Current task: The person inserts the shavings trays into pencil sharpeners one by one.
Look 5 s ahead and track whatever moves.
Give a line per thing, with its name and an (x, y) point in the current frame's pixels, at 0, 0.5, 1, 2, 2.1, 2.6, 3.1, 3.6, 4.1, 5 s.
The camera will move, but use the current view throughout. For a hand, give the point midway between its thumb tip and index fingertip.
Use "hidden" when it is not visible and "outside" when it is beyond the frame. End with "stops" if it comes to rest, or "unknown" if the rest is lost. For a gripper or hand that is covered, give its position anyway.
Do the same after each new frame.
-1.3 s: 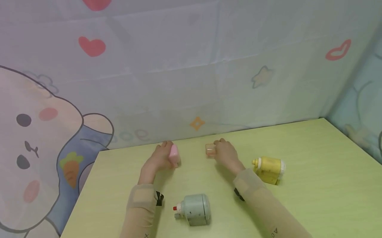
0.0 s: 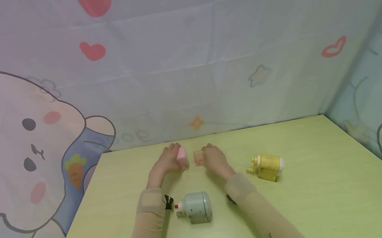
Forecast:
right hand: (204, 155) (201, 157) (199, 158) (198, 157) (198, 158) (195, 156) (195, 155) (195, 156) stops

